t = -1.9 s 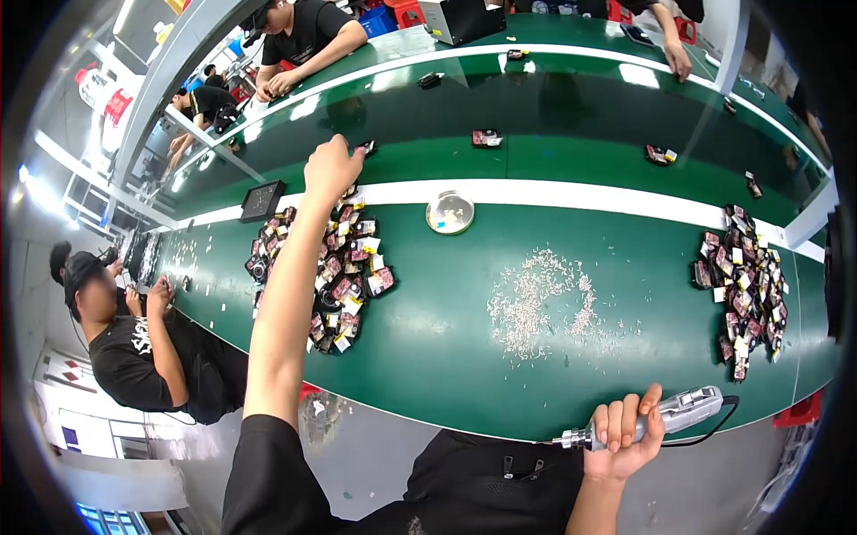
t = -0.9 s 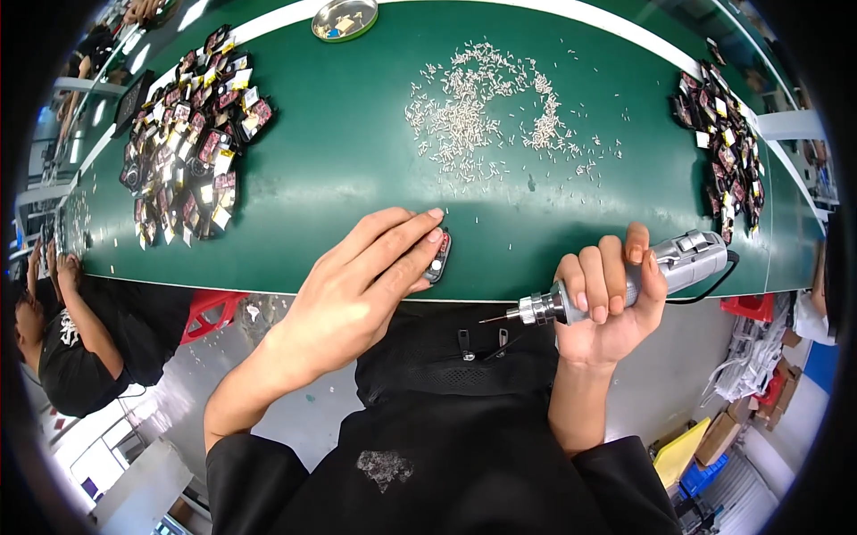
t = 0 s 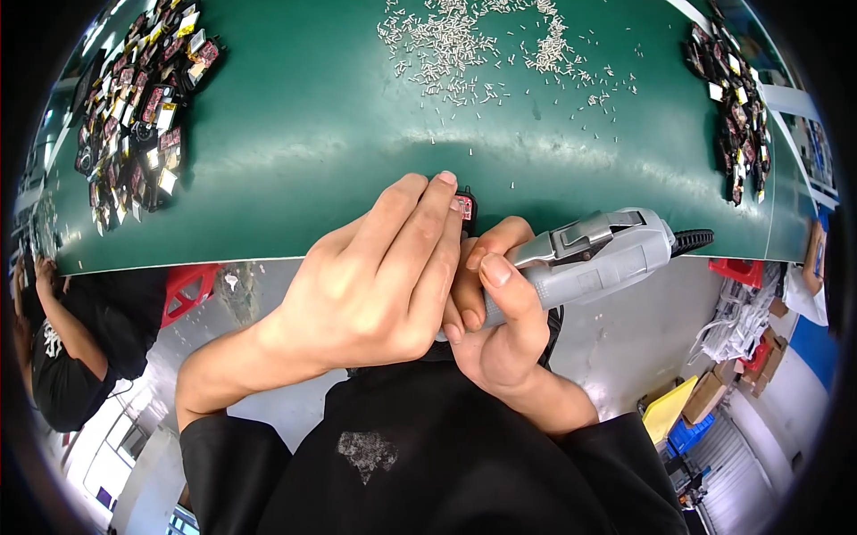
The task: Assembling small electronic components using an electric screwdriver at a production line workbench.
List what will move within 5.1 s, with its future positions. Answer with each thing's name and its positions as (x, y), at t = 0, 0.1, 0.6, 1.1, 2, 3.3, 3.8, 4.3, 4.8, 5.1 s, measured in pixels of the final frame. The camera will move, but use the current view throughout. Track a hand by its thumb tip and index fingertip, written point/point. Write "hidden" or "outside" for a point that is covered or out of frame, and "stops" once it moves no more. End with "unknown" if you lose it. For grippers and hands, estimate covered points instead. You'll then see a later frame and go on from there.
small black electronic module: (462, 211) (465, 213) (467, 227) (472, 229) (458, 224) hidden hidden hidden hidden hidden
left hand: (424, 247)/(440, 201) (426, 246)/(443, 202) (417, 266)/(443, 210) (420, 251)/(436, 211) (416, 258)/(439, 203) (372, 13)/outside (370, 0)/outside (360, 110)/(376, 96) (468, 257)/(480, 255) (486, 270)/(497, 274)
right hand: (490, 263)/(484, 260) (496, 261)/(486, 260) (776, 201)/(734, 184) (732, 133)/(683, 135) (649, 115)/(597, 146) (689, 210)/(672, 210) (689, 213)/(674, 214) (692, 201)/(679, 205) (785, 265)/(771, 249) (779, 256)/(764, 244)

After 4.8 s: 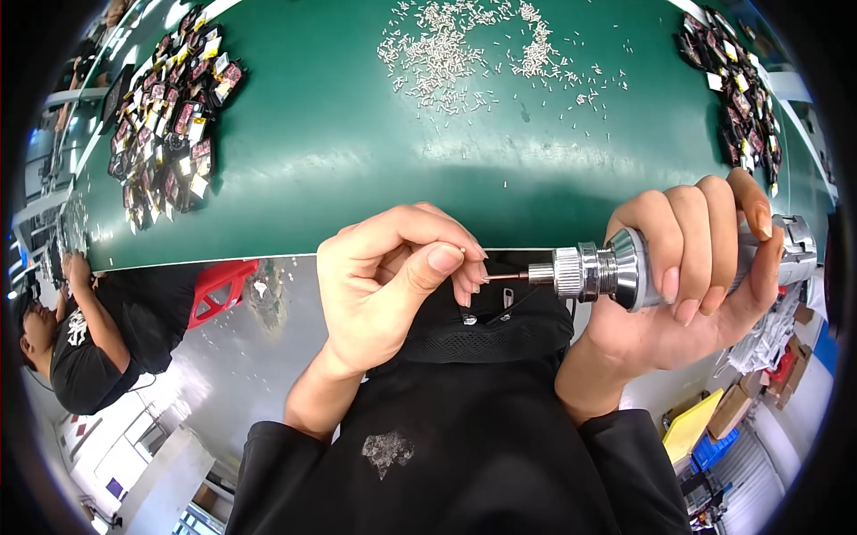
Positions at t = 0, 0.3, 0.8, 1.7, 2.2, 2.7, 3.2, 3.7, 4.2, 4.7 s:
small black electronic module: hidden hidden hidden (177, 6) (406, 182) (448, 209) (462, 225) (466, 237) (474, 239) (477, 239)
left hand: (458, 249)/(471, 248) (473, 260)/(488, 266) (495, 238)/(489, 237) (189, 8)/(174, 15) (373, 220)/(402, 154) (427, 213)/(439, 191) (428, 250)/(445, 205) (431, 270)/(445, 217) stops
right hand: (781, 240)/(762, 223) (773, 231)/(754, 219) (758, 212)/(736, 193) (664, 182)/(651, 186) (677, 186)/(660, 190) (555, 249)/(543, 246) (544, 260)/(530, 256) (750, 146)/(675, 142) (713, 119)/(640, 135) (693, 117)/(615, 142)

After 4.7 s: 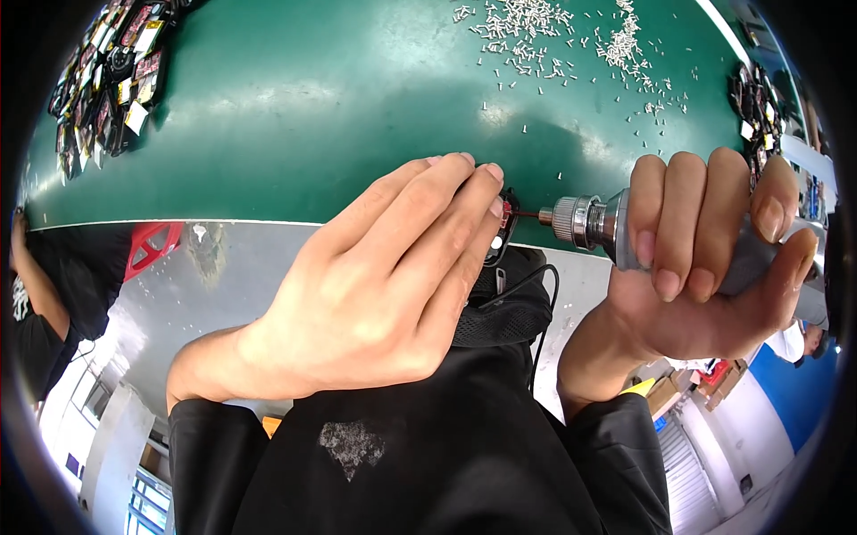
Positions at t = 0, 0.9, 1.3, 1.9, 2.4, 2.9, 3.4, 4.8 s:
small black electronic module: (501, 226) (438, 198) hidden hidden hidden hidden hidden hidden
left hand: (444, 259)/(483, 200) (375, 218)/(408, 145) unknown
right hand: (819, 250)/(772, 237) (792, 334)/(768, 281) (727, 253)/(705, 244) (715, 239)/(699, 239) (723, 239)/(708, 241) (805, 326)/(798, 314) (794, 319)/(785, 309) (712, 222)/(695, 222)

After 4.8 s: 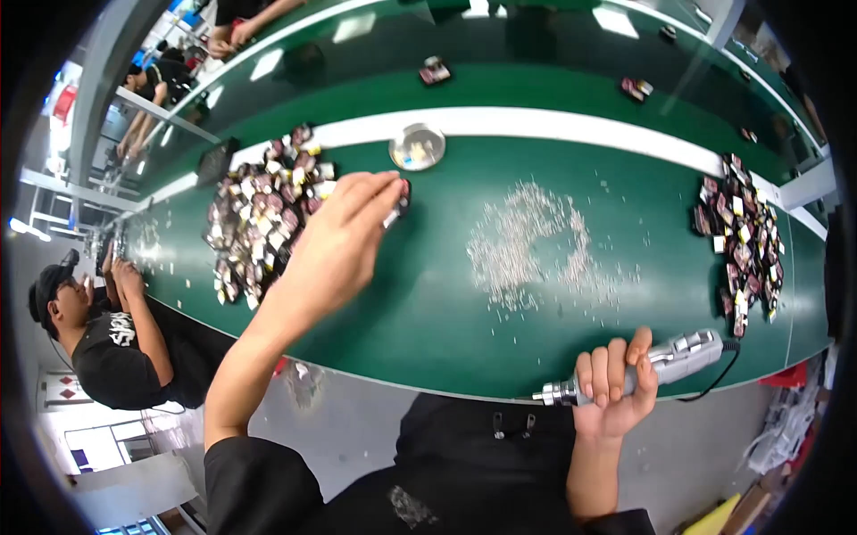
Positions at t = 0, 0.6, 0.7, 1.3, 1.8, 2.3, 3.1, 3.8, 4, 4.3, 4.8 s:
small black electronic module: (398, 203) (484, 360) (489, 370) (501, 377) (500, 385) (501, 388) (330, 274) hidden hidden hidden hidden
left hand: (368, 229)/(394, 184) (456, 375)/(477, 353) (463, 384)/(481, 360) (471, 395)/(488, 370) (466, 400)/(486, 374) (474, 399)/(489, 376) (327, 303)/(323, 271) (457, 230)/(463, 219) (458, 233)/(464, 224) (440, 217)/(440, 215) (446, 300)/(453, 289)
right hand: (651, 358)/(639, 363) (533, 415)/(530, 410) (523, 415)/(522, 411) (524, 413)/(522, 406) (665, 368)/(610, 372) (632, 349)/(585, 365) (672, 391)/(657, 376) (652, 378)/(643, 379) (652, 380)/(643, 381) (653, 383)/(643, 385) (661, 374)/(649, 378)

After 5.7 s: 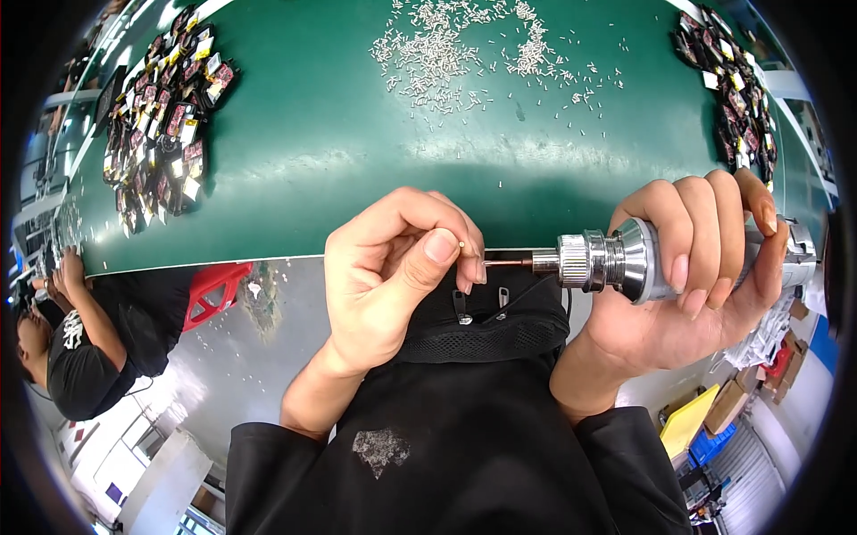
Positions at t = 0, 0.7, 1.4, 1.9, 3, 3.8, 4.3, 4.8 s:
small black electronic module: outside outside outside (174, 7) (432, 210) stops
left hand: (450, 235)/(459, 245) (488, 254)/(481, 264) (198, 25)/(199, 33) (185, 7)/(166, 17) (409, 224)/(424, 190) (404, 247)/(418, 202) (416, 242)/(423, 208) (409, 254)/(429, 198)
right hand: (785, 233)/(767, 225) (774, 239)/(757, 226) (683, 174)/(668, 179) (654, 174)/(642, 183) (484, 255)/(470, 257) (722, 90)/(627, 84) (659, 59)/(584, 102) (552, 78)/(525, 106)

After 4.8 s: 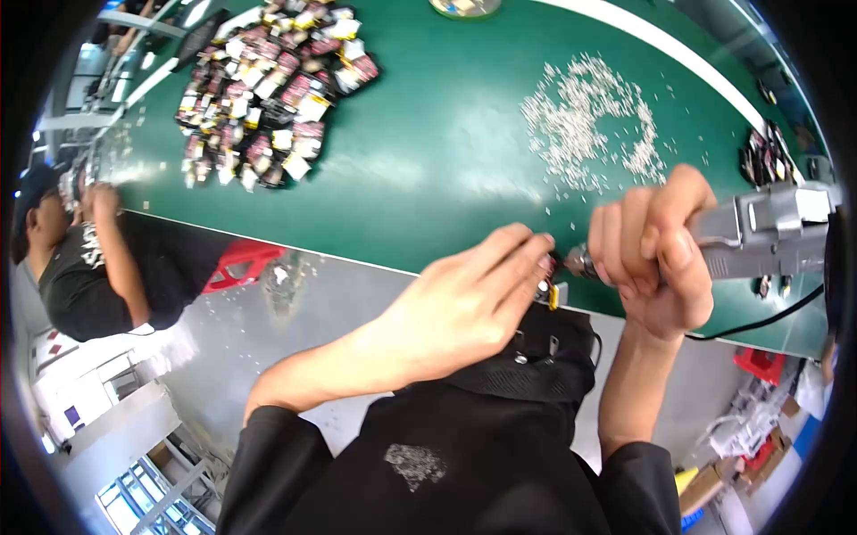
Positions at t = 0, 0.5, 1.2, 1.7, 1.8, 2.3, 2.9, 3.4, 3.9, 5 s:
small black electronic module: outside outside outside outside outside outside outside outside outside (525, 240)
left hand: (504, 298)/(540, 258) (244, 79)/(232, 57) (497, 105)/(506, 95) (527, 224)/(535, 220) (544, 260)/(549, 257) (573, 300)/(577, 313) (580, 308)/(578, 318) (582, 295)/(578, 291) outside (483, 236)/(511, 217)
right hand: (695, 238)/(663, 235) (708, 289)/(692, 290) (702, 298)/(693, 299) (721, 295)/(711, 298) (737, 302)/(729, 306) (775, 328)/(764, 323) (770, 324)/(759, 318) (764, 310)/(750, 304) (710, 277)/(699, 279) (664, 307)/(653, 308)

